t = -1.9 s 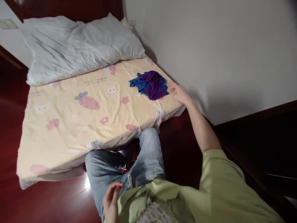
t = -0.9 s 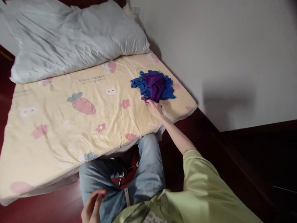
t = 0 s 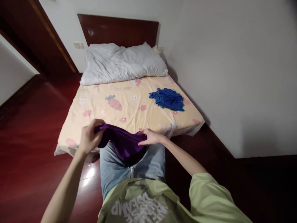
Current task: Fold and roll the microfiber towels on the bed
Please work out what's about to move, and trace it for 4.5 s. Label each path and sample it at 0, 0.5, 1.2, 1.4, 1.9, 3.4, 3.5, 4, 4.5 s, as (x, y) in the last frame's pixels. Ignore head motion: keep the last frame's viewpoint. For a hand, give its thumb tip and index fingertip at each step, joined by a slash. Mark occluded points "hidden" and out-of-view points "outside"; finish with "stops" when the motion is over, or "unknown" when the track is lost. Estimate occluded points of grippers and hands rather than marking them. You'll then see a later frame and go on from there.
purple microfiber towel: (125, 143) (122, 128) (122, 121) (108, 114) (98, 127) (119, 121) (118, 117) (121, 114) (121, 114)
left hand: (103, 127)/(104, 125) (93, 113)/(95, 113) (120, 92)/(118, 90) (88, 70)/(86, 69) (22, 85)/(19, 80) (70, 114)/(69, 113) (76, 109)/(75, 108) (102, 108)/(99, 105) (104, 108)/(101, 105)
right hand: (137, 147)/(139, 141) (134, 111)/(139, 108) (123, 117)/(132, 114) (131, 131)/(134, 127) (155, 131)/(157, 129) (161, 102)/(162, 101) (159, 99)/(158, 99) (136, 102)/(137, 99) (126, 106)/(127, 103)

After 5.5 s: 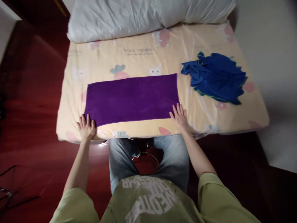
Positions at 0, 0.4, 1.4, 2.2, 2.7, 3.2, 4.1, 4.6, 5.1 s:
left hand: (93, 121)/(87, 114) (102, 113)/(96, 106) (96, 85)/(94, 83) (105, 82)/(97, 79) (97, 87)/(91, 86) (92, 121)/(86, 114) (138, 119)/(136, 118) (139, 119)/(137, 120) (139, 120)/(137, 121)
right hand: (170, 113)/(172, 105) (166, 106)/(167, 99) (165, 78)/(165, 75) (160, 82)/(160, 75) (167, 82)/(170, 75) (170, 112)/(171, 103) (130, 79)/(131, 76) (130, 82)/(129, 79) (132, 83)/(132, 81)

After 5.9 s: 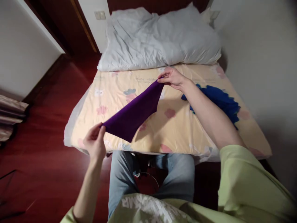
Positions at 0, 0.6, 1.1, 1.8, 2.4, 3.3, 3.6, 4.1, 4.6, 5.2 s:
purple microfiber towel: (135, 114) (143, 102) (144, 102) (143, 103) (141, 122) (141, 127) (141, 127) (142, 128) stops
left hand: (104, 126)/(101, 123) (77, 77)/(77, 72) (103, 77)/(98, 75) (112, 119)/(111, 117) (121, 133)/(119, 134) (121, 145)/(118, 145) (119, 138)/(118, 139) (123, 108)/(120, 109) (124, 118)/(124, 118) (125, 111)/(124, 112)
right hand: (154, 83)/(157, 79) (202, 75)/(204, 70) (191, 80)/(195, 78) (173, 118)/(174, 116) (162, 134)/(166, 134) (165, 145)/(168, 142) (165, 133)/(166, 135) (157, 110)/(157, 107) (158, 106)/(157, 106) (156, 107)/(156, 106)

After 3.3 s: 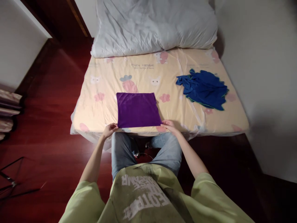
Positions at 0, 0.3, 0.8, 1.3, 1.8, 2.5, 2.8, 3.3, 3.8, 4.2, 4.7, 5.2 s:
purple microfiber towel: (138, 110) (138, 111) (138, 112) (139, 112) (139, 114) (139, 108) (139, 107) (139, 106) (138, 104) (139, 108) (139, 107) (140, 104)
left hand: (120, 126)/(117, 127) (118, 121)/(117, 122) (120, 94)/(117, 95) (121, 102)/(122, 102) (122, 97)/(121, 98) (122, 88)/(121, 87) (122, 89)/(121, 86) (123, 117)/(126, 118) (118, 112)/(122, 112) (117, 93)/(115, 95) (120, 88)/(119, 87) (119, 87)/(119, 87)
right hand: (159, 124)/(162, 122) (160, 115)/(161, 117) (152, 95)/(152, 93) (153, 92)/(152, 91) (152, 93)/(152, 92) (156, 88)/(156, 87) (156, 88)/(156, 85) (158, 103)/(155, 102) (159, 103)/(157, 103) (161, 94)/(162, 95) (155, 88)/(156, 88) (156, 87)/(156, 87)

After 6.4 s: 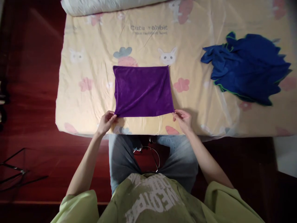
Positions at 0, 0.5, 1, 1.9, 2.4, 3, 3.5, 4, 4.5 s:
left hand: (117, 116)/(114, 116) (118, 119)/(117, 120) (116, 118)/(115, 120) (135, 92)/(128, 81) (124, 71)/(120, 67) (122, 67)/(117, 62) (137, 80)/(134, 71) (142, 95)/(139, 85) (120, 115)/(119, 110)
right hand: (172, 113)/(174, 112) (171, 116)/(174, 112) (171, 118)/(176, 117) (151, 93)/(154, 82) (158, 71)/(161, 68) (164, 66)/(167, 63) (152, 78)/(153, 68) (149, 94)/(150, 84) (171, 111)/(173, 109)

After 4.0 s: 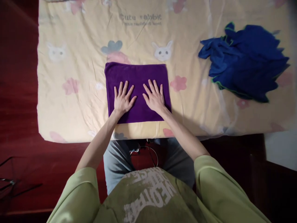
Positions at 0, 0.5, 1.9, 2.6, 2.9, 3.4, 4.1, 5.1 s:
left hand: (136, 97)/(133, 85) (113, 120)/(112, 114) (125, 128)/(123, 114) (113, 124)/(118, 116) (108, 116)/(112, 112) (108, 104)/(109, 104) (109, 122)/(113, 120) (117, 117)/(112, 115)
right hand: (144, 95)/(144, 84) (168, 113)/(170, 110) (159, 125)/(156, 112) (164, 120)/(158, 111) (167, 114)/(161, 109) (163, 104)/(167, 105) (173, 115)/(167, 116) (163, 113)/(169, 108)

